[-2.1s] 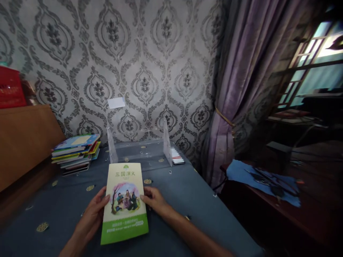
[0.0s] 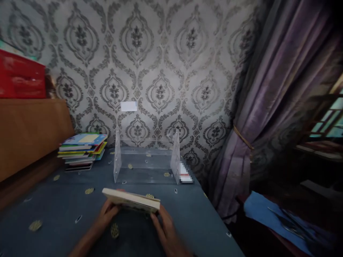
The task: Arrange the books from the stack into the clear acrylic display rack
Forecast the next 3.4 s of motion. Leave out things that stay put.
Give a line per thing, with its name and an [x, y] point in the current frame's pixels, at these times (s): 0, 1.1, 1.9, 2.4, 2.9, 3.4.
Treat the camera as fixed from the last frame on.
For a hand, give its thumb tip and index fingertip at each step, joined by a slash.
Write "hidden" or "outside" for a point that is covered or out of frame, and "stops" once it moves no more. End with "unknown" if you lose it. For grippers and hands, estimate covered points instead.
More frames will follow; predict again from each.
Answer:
cream and green book: [133, 203] [165, 112] [167, 120] [166, 124] stops
left hand: [122, 204]/[123, 198] [149, 118]/[148, 105] unknown
right hand: [154, 219]/[150, 203] [178, 116]/[176, 108] [178, 121]/[175, 117] [177, 126]/[175, 123] [177, 124]/[176, 123] [184, 127]/[182, 124]

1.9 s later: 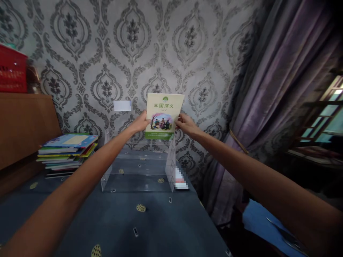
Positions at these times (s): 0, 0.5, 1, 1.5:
right hand: [174, 122]/[171, 118] [173, 127]/[171, 124] [173, 125]/[171, 124] [180, 128]/[178, 126]

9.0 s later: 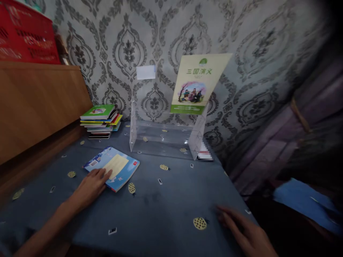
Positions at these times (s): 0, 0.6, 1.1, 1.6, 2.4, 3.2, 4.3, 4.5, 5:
blue fairy tale book: [113, 167] [146, 184] [153, 185] [161, 190] [160, 191] [161, 188] stops
left hand: [103, 181]/[112, 172] [156, 208]/[153, 198] [168, 218]/[163, 199] [164, 198]/[163, 188] [154, 172]/[153, 168] [148, 168]/[151, 164] [148, 165]/[154, 161] stops
right hand: [224, 216]/[215, 210] [169, 185]/[164, 179] [170, 180]/[166, 173] [186, 203]/[180, 200] [179, 193]/[173, 183] [153, 172]/[149, 162] [154, 171]/[154, 161] [158, 171]/[157, 162] [173, 165]/[168, 161]

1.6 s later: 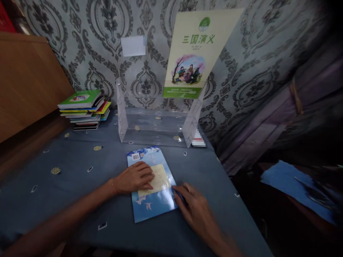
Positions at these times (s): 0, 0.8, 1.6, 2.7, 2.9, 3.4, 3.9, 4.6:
left hand: [154, 189]/[153, 178] [143, 162]/[143, 158] [137, 158]/[141, 153] [137, 155]/[145, 151] [137, 155]/[145, 151] [137, 155]/[145, 150] [137, 153]/[143, 150] [135, 152]/[142, 151]
right hand: [176, 192]/[170, 189] [169, 181]/[164, 172] [143, 163]/[138, 153] [144, 161]/[144, 151] [148, 161]/[147, 151] [164, 154]/[159, 149] [168, 156]/[160, 151] [176, 165]/[163, 155]

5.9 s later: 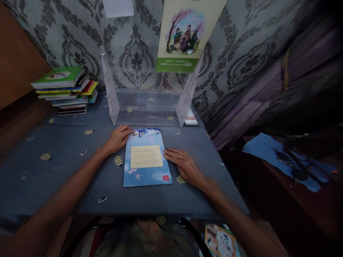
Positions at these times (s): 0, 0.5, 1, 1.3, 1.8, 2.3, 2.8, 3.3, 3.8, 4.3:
blue fairy tale book: [146, 155] [146, 155] [145, 156] [142, 156] [141, 154] [140, 155] [140, 154] [139, 150] [144, 142] [152, 157]
left hand: [130, 134]/[136, 132] [129, 134]/[135, 133] [126, 137]/[131, 136] [115, 150]/[114, 148] [122, 156]/[124, 148] [123, 157]/[125, 148] [133, 173]/[136, 156] [136, 166]/[132, 162] [118, 134]/[125, 150] [124, 140]/[125, 144]
right hand: [177, 162]/[161, 155] [175, 181]/[164, 170] [174, 179]/[164, 173] [174, 157]/[167, 154] [170, 148]/[162, 143] [171, 174]/[160, 167] [163, 187]/[156, 181] [167, 176]/[163, 164] [171, 144]/[167, 146] [169, 144]/[176, 155]

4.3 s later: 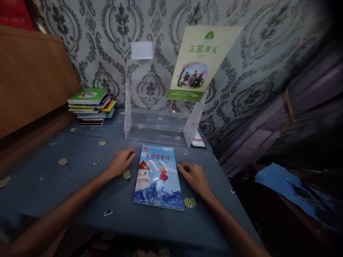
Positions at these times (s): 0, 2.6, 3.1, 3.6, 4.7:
blue fairy tale book: [158, 174] [158, 174] [158, 174] [158, 174] [158, 166]
right hand: [176, 163]/[183, 175] [171, 158]/[165, 153] [170, 158]/[165, 153] [173, 159]/[166, 153] [170, 152]/[164, 147]

